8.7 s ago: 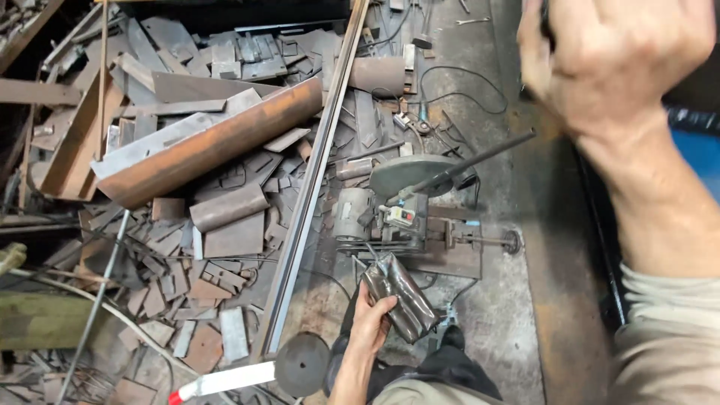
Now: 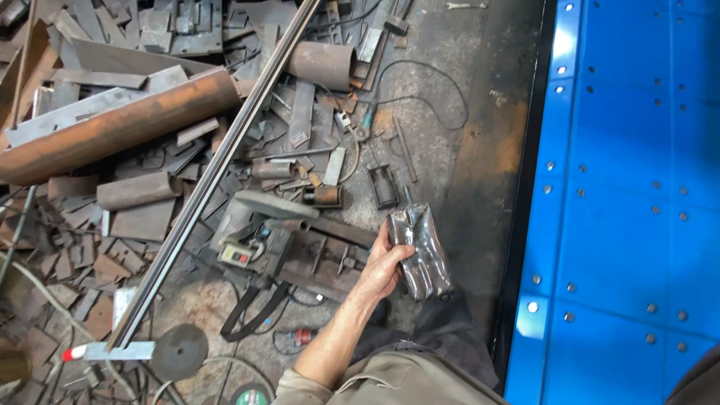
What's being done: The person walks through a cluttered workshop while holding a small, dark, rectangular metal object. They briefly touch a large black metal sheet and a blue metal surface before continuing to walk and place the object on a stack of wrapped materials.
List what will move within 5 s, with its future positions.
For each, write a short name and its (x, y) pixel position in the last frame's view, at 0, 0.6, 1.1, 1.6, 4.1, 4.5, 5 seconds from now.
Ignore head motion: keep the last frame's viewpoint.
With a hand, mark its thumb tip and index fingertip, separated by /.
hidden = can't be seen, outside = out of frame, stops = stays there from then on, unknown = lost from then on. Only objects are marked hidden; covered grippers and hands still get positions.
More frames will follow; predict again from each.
small dark plastic-wrapped rectangular metal object: (420, 252) (489, 155) (541, 78) (552, 50) outside outside outside
left hand: (411, 250)/(408, 215) (481, 152)/(467, 130) (535, 74)/(524, 55) (547, 42)/(538, 23) outside outside outside

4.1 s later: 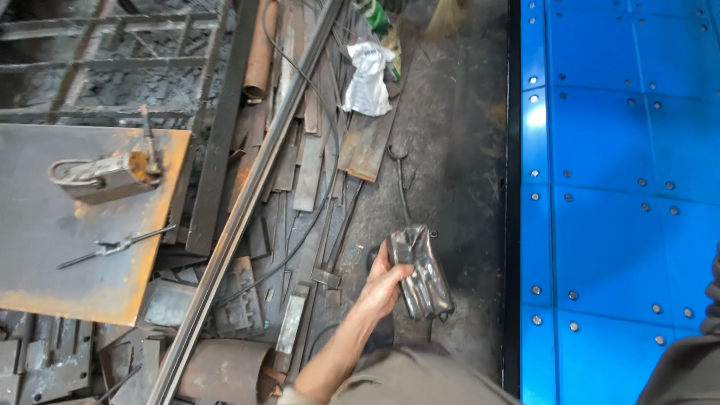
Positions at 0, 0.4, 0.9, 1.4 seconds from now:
small dark plastic-wrapped rectangular metal object: (420, 272) (429, 184) (465, 126) (509, 101)
left hand: (410, 269)/(404, 233) (420, 177)/(420, 148) (456, 121)/(452, 97) (502, 92)/(490, 71)

